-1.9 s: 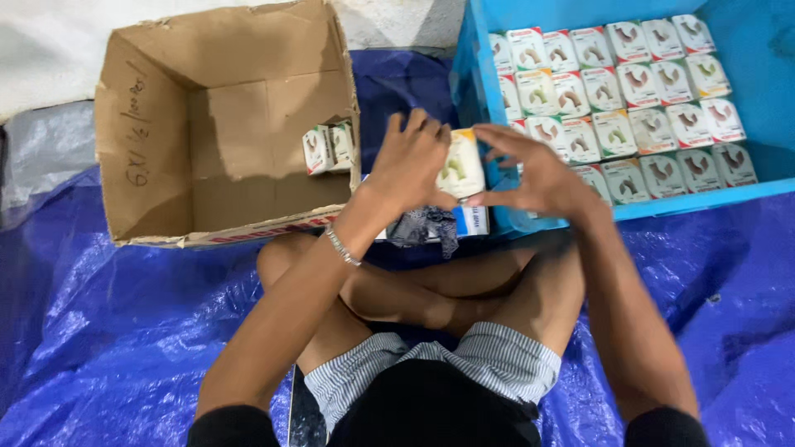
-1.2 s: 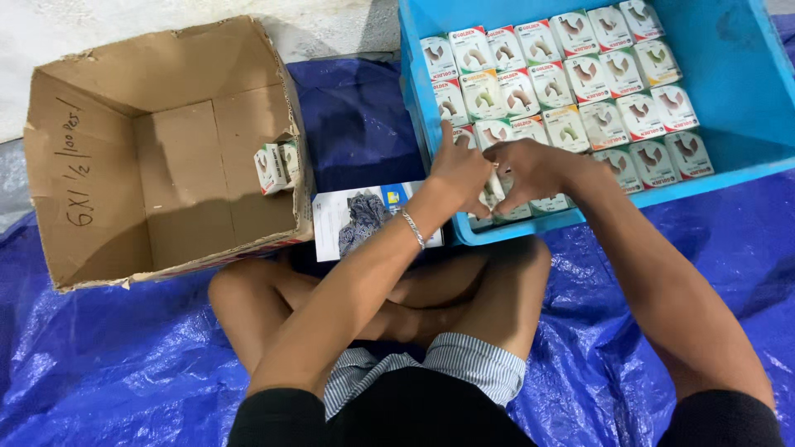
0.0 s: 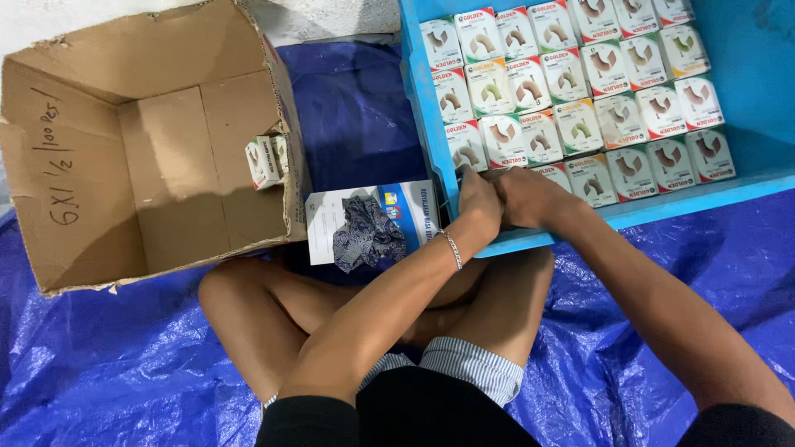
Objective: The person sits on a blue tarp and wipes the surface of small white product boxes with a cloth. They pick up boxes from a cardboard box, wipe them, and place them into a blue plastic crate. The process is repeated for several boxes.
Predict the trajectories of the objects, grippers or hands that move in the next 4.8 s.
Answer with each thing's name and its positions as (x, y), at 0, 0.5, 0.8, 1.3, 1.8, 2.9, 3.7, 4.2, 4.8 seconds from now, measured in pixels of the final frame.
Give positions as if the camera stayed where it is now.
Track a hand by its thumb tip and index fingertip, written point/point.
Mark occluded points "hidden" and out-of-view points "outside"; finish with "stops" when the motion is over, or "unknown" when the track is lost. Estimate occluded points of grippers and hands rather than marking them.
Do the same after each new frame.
stack of white product boxes with red and green corners: (262, 163) (262, 163) (262, 163) (262, 163) (262, 163) (244, 179) (344, 211) (358, 222) (345, 232)
dark patterned cloth: (366, 231) (366, 231) (366, 231) (366, 231) (366, 231) (366, 231) (366, 231) (402, 214) (345, 227)
slim black pen-like tool: hidden hidden hidden (473, 151) (277, 143) (231, 145) hidden hidden (354, 238)
left hand: (486, 209)/(479, 205) (488, 211)/(481, 213) (486, 210)/(480, 201) (459, 170)/(449, 151) (268, 167)/(261, 158) (256, 208)/(249, 162) (346, 245)/(330, 184) (360, 250)/(347, 192) (353, 255)/(340, 198)
right hand: (492, 208)/(504, 215) (489, 201)/(501, 207) (497, 204)/(507, 206) (462, 168)/(473, 166) (274, 156)/(273, 154) (253, 205)/(244, 161) (350, 263)/(373, 182) (400, 220)/(393, 202) (347, 244)/(334, 227)

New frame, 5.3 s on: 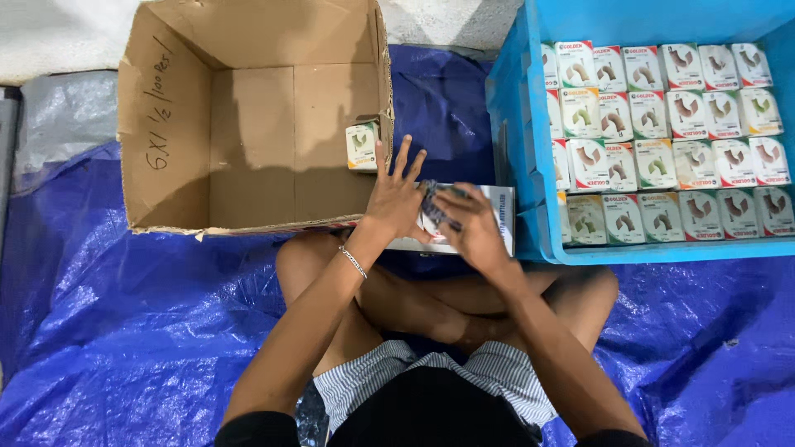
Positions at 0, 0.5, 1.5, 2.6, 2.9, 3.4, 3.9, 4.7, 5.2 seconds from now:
dark patterned cloth: (437, 205) (441, 200) (459, 201) (449, 219) (439, 210) (451, 200) (457, 195) (470, 186) (477, 207)
slim black pen-like tool: (445, 217) hidden hidden hidden (443, 227) (453, 219) (462, 210) hidden hidden
right hand: (438, 218)/(431, 202) (441, 215)/(437, 201) (462, 228)/(459, 200) (442, 240)/(445, 224) (429, 222)/(430, 211) (434, 209)/(441, 204) (447, 202)/(451, 196) (466, 181)/(469, 180) (457, 208)/(469, 208)

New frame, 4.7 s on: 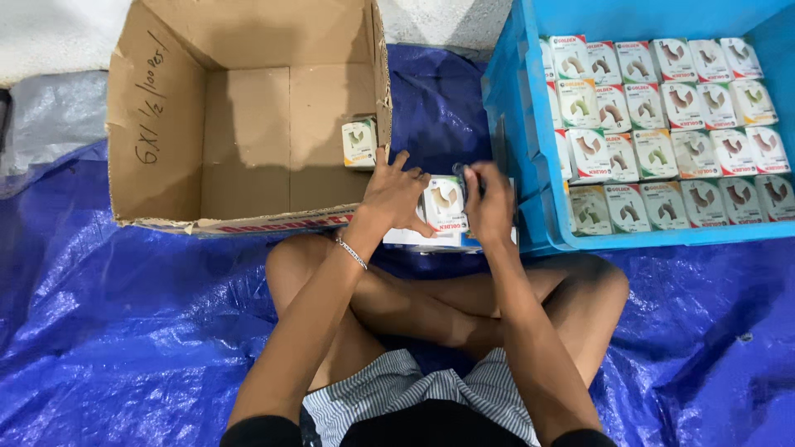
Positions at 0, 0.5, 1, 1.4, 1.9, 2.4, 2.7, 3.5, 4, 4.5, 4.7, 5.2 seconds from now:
dark patterned cloth: (470, 180) (477, 200) (479, 224) (477, 202) (480, 206) (472, 201) (478, 229) (474, 206) (464, 256) (477, 281) (479, 268) (466, 254)
slim black pen-like tool: hidden hidden (478, 230) (480, 202) (472, 205) (468, 192) (474, 233) (469, 198) (468, 201) (481, 246) (475, 224) (465, 196)
left hand: (433, 234)/(427, 179) (433, 233)/(427, 180) (436, 236)/(425, 180) (442, 246)/(436, 193) (447, 226)/(422, 190) (443, 228)/(423, 193) (442, 228)/(422, 193) (443, 235)/(433, 184) (444, 238)/(431, 187) (449, 237)/(424, 190) (461, 232)/(424, 185) (443, 233)/(430, 194)
right hand: (466, 169)/(470, 168) (458, 197)/(471, 197) (463, 223)/(474, 223) (466, 197)/(477, 188) (459, 198)/(455, 194) (458, 178)/(455, 180) (465, 224)/(463, 224) (458, 188)/(458, 186) (460, 194)/(463, 192) (469, 238)/(467, 234) (483, 221)/(478, 226) (462, 191)/(456, 198)

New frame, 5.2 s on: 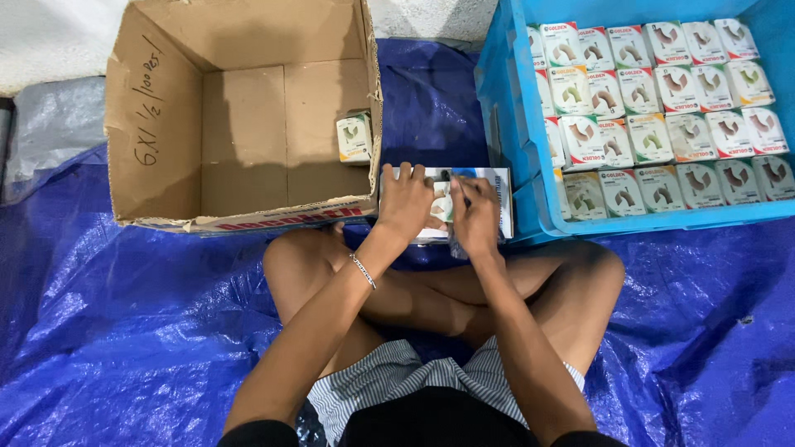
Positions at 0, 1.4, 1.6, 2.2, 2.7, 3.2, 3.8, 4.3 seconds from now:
stack of white product boxes with red and green corners: (440, 204) (440, 210) (441, 205) (439, 203) (434, 202) (435, 186) (600, 156) (626, 180)
dark patterned cloth: (458, 242) (464, 235) (463, 238) (456, 246) (454, 244) (447, 199) stops
slim black pen-like tool: (457, 186) (468, 189) (458, 179) (466, 210) hidden hidden hidden hidden
left hand: (438, 224)/(424, 185) (434, 235)/(435, 179) (441, 234)/(429, 178) (439, 233)/(429, 178) (436, 230)/(417, 180) (438, 221)/(420, 160) (607, 204)/(559, 160) (637, 210)/(586, 176)
right hand: (453, 181)/(449, 188) (471, 187)/(466, 186) (459, 174)/(453, 176) (451, 213)/(451, 206) (459, 198)/(456, 207) (460, 149)/(449, 142) (633, 211)/(604, 133) (663, 208)/(625, 165)

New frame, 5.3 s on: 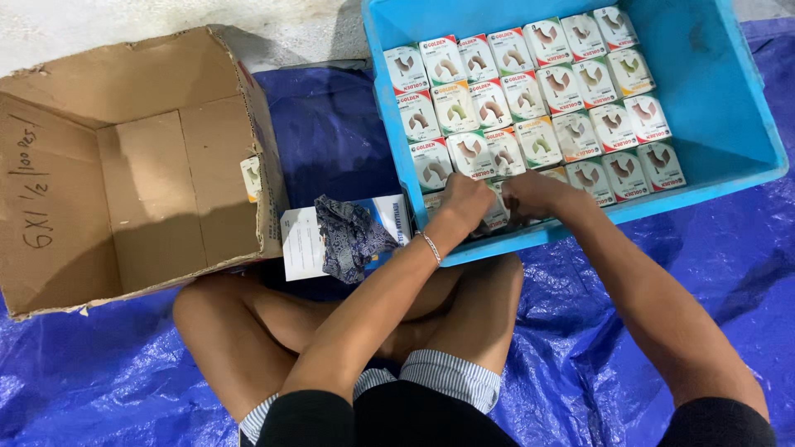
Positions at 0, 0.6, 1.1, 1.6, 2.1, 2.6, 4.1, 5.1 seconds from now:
stack of white product boxes with green and orange corners: (252, 179) (252, 179) (252, 179) (251, 181) (251, 189) (219, 198) (332, 219) (325, 224)
left hand: (472, 207)/(470, 212) (476, 208)/(472, 207) (291, 161)/(286, 161) (244, 197)/(247, 193) (251, 193)/(248, 174) (213, 192)/(221, 191) (329, 249)/(318, 209) (328, 250)/(313, 203)
right hand: (512, 224)/(510, 211) (486, 208)/(485, 203) (300, 170)/(297, 170) (264, 185)/(258, 175) (262, 178)/(238, 149) (221, 217)/(222, 165) (339, 212)/(342, 201) (335, 242)/(323, 222)

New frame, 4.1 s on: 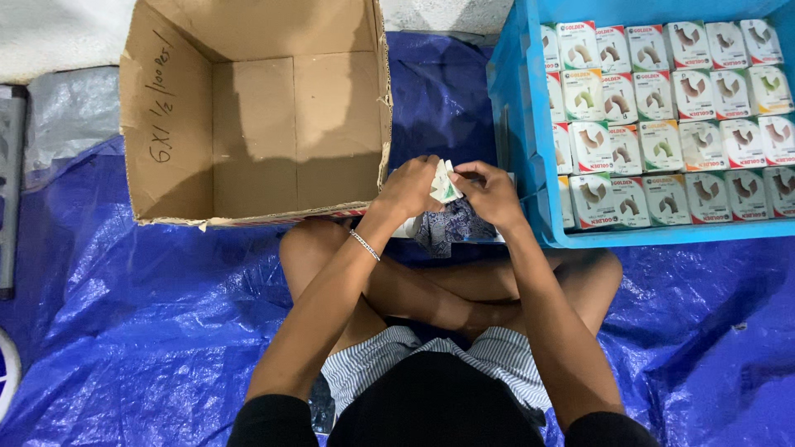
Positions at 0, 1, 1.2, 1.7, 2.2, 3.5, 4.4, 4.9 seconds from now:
stack of white product boxes with green and orange corners: (443, 183) (437, 185) (438, 184) (436, 183) (435, 189) (438, 198) (440, 201) (437, 207)
dark patterned cloth: (452, 226) (452, 226) (452, 226) (452, 226) (452, 226) (469, 196) (448, 194) (453, 179)
left hand: (438, 210)/(434, 169) (435, 211)/(428, 163) (436, 208)/(428, 163) (434, 209)/(425, 162) (433, 205)/(432, 165) (427, 175)/(426, 163) (436, 226)/(427, 165) (428, 226)/(430, 167)
right hand: (450, 176)/(454, 167) (453, 202)/(445, 181) (454, 197)/(446, 182) (454, 196)/(448, 182) (440, 194)/(446, 177) (483, 207)/(482, 187) (440, 210)/(443, 196) (447, 197)/(443, 169)

